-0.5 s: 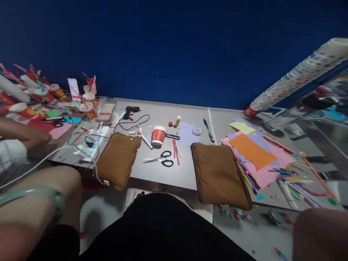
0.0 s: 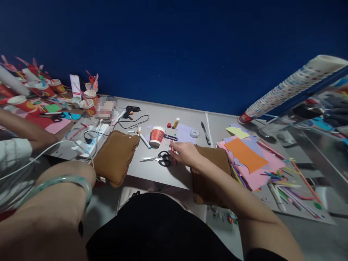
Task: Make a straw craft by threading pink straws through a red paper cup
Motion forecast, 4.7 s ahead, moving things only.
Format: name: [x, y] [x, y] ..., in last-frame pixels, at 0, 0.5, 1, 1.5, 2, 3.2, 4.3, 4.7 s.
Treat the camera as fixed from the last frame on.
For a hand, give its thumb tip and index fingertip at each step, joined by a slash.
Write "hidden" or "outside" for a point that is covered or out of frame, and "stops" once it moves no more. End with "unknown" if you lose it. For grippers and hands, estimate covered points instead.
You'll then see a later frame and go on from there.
red paper cup: [157, 136] [157, 136] [157, 136] [162, 126] [168, 125] [167, 123] [167, 120] [167, 120]
small black thread snips: [171, 138] [170, 137] [167, 137] [169, 139] [186, 123] [184, 124] [171, 127] [172, 126]
right hand: [171, 150]/[171, 149] [169, 138]/[171, 136] [168, 138]/[170, 137] [170, 137]/[171, 138] [178, 121]/[181, 122] [186, 119]/[178, 124] [172, 127]/[172, 131] [172, 124]/[172, 133]

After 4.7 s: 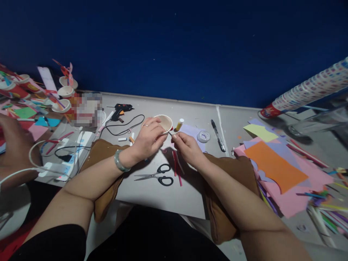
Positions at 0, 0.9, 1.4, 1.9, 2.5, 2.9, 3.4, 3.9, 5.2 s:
red paper cup: [164, 126] [161, 126] [161, 126] [164, 129] [166, 132] [165, 128] [162, 125] [169, 131] [160, 136]
small black thread snips: [172, 133] [173, 133] [172, 133] [180, 135] [179, 135] [178, 136] [178, 136] [190, 136] [180, 136]
left hand: [165, 134]/[164, 138] [165, 136]/[165, 137] [165, 136]/[165, 137] [162, 126]/[159, 129] [167, 131]/[165, 131] [165, 130]/[162, 132] [163, 132]/[162, 133] [163, 143]/[172, 145] [163, 149]/[167, 133]
right hand: [172, 134]/[173, 144] [172, 134]/[174, 143] [172, 133]/[173, 143] [174, 136]/[177, 139] [173, 136]/[176, 135] [172, 138]/[173, 136] [174, 138]/[175, 138] [178, 136]/[186, 138] [174, 138]/[178, 139]

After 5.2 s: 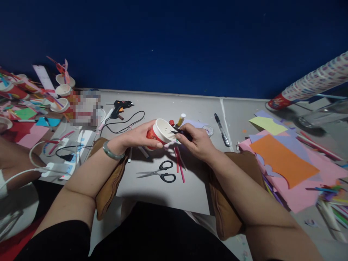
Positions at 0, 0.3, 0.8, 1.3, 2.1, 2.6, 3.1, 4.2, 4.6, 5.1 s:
red paper cup: [160, 133] [160, 137] [159, 140] [159, 141] [159, 143] [159, 142] [158, 139] [158, 143] stops
small black thread snips: [182, 133] [176, 136] [173, 139] [172, 140] [171, 142] [171, 141] [175, 139] [170, 140] stops
left hand: [164, 147]/[168, 129] [161, 154]/[163, 137] [161, 156]/[162, 140] [160, 158]/[163, 142] [158, 160]/[162, 142] [158, 159]/[162, 141] [157, 155]/[161, 136] [157, 159]/[160, 139] [156, 160]/[159, 140] [154, 159]/[159, 140]
right hand: [176, 135]/[180, 135] [173, 138]/[178, 139] [173, 140]/[178, 142] [171, 142]/[176, 144] [171, 143]/[177, 147] [171, 143]/[177, 147] [175, 141]/[177, 140] [173, 144]/[174, 143] stops

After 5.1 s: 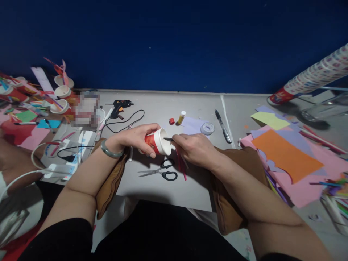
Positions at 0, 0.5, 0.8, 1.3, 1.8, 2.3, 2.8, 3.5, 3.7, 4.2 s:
red paper cup: [158, 142] [156, 139] [159, 141] [161, 145] [165, 147] [164, 147] [164, 130] [167, 126] stops
small black thread snips: [170, 140] [176, 143] [185, 141] [180, 138] [181, 134] [182, 133] [176, 136] [177, 133] stops
left hand: [155, 157]/[159, 138] [153, 154]/[160, 135] [157, 144]/[168, 137] [166, 141]/[169, 130] [168, 143]/[166, 142] [166, 142]/[165, 138] [164, 127]/[161, 129] [164, 129]/[159, 132] [165, 130]/[160, 133] [165, 131]/[161, 135]
right hand: [175, 143]/[175, 143] [172, 146]/[176, 144] [177, 143]/[172, 136] [172, 143]/[179, 144] [171, 139]/[174, 137] [173, 135]/[176, 135] [170, 139]/[170, 135] [172, 136]/[175, 132] stops

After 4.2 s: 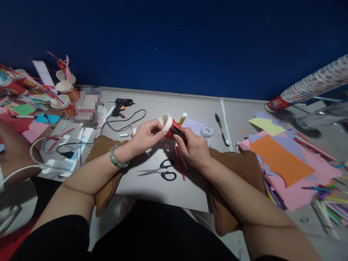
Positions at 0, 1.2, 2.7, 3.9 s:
red paper cup: [170, 127] [170, 131] [166, 140] [159, 147]
small black thread snips: [179, 133] [178, 134] [178, 136] [175, 141]
left hand: [167, 131]/[163, 135] [167, 130]/[163, 134] [167, 130]/[162, 134] [165, 132]/[155, 139]
right hand: [175, 135]/[177, 133] [177, 136]/[178, 138] [176, 137]/[179, 140] [173, 142]/[177, 144]

